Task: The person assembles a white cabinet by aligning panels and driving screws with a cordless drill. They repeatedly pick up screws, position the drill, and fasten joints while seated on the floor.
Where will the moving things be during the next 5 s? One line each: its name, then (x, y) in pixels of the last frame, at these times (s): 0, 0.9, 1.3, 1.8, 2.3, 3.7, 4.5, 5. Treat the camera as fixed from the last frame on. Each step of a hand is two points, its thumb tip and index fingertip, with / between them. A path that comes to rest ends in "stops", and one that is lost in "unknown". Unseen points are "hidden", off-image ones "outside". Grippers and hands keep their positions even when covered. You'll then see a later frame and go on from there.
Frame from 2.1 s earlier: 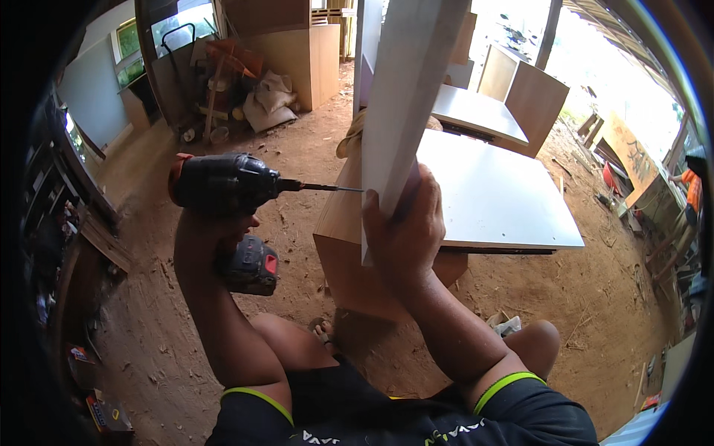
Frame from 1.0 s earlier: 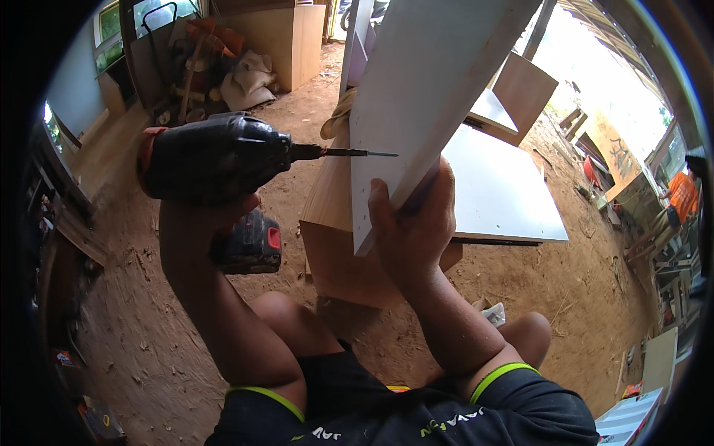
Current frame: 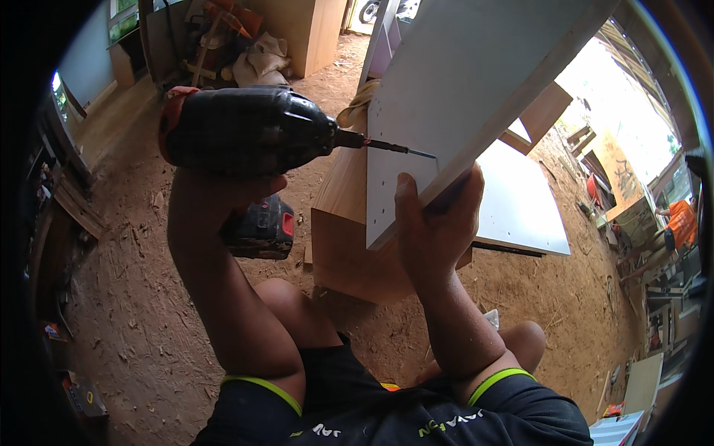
black and red cordless drill: (251, 139) (252, 142) (252, 143) (253, 143) (255, 144) (268, 142) (282, 145) (290, 147)
dark screw: (422, 154) (424, 155) (424, 154) (424, 155) (425, 154) (430, 157) (436, 160) hidden
left hand: (284, 181)/(268, 125) (275, 187)/(258, 141) (277, 186)/(262, 139) (279, 190)/(269, 131) (281, 186)/(266, 144) (293, 195)/(283, 147) (306, 196)/(309, 132) (316, 201)/(302, 165)

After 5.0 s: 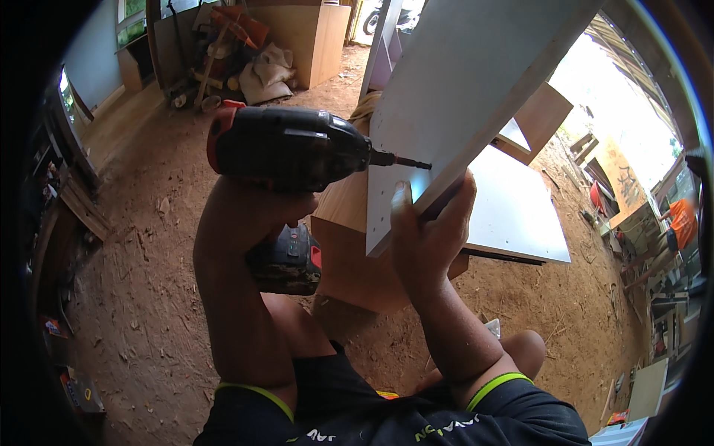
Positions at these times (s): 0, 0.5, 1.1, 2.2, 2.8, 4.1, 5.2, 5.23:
black and red cordless drill: (289, 156) (290, 155) (167, 163) hidden (163, 189) (244, 247) (250, 258) (250, 258)
left hand: (313, 207)/(301, 174) (312, 207)/(302, 157) (184, 151)/(190, 160) (204, 171)/(205, 185) (169, 169)/(170, 177) (269, 274)/(241, 220) (264, 283)/(262, 230) (264, 283)/(262, 231)
right hand: (404, 192)/(455, 162) (401, 192)/(454, 159) (566, 242)/(574, 233) (466, 337)/(466, 336) (499, 327)/(499, 326) (417, 248)/(409, 241) (410, 275)/(400, 269) (410, 276)/(400, 270)

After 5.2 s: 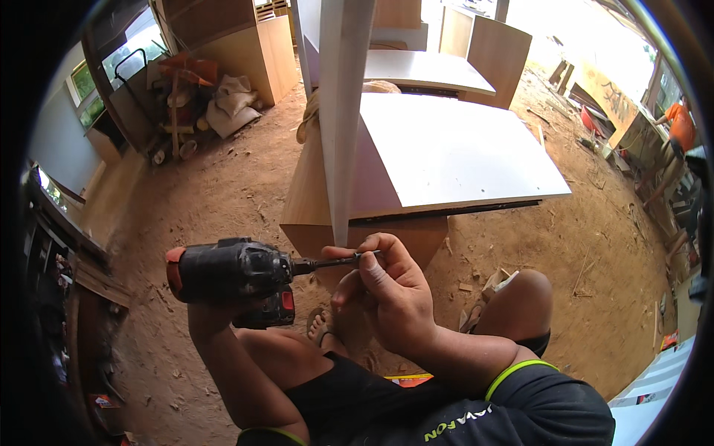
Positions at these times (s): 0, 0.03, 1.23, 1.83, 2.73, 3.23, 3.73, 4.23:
black and red cordless drill: (233, 275) (233, 275) (212, 264) (195, 252) (216, 238) (228, 223) stops
dark screw: (369, 254) (370, 255) (345, 239) (293, 205) (326, 203) (340, 196) stops
left hand: (250, 294)/(238, 248) (251, 294)/(238, 248) (243, 283)/(225, 250) (220, 268)/(213, 245) (242, 257)/(229, 230) (254, 248)/(241, 229) (250, 250)/(244, 225) (256, 247)/(244, 228)
right hand: (371, 250)/(361, 247) (371, 251)/(362, 248) (385, 211)/(392, 168) (372, 218)/(359, 192) (383, 212)/(369, 193) stops

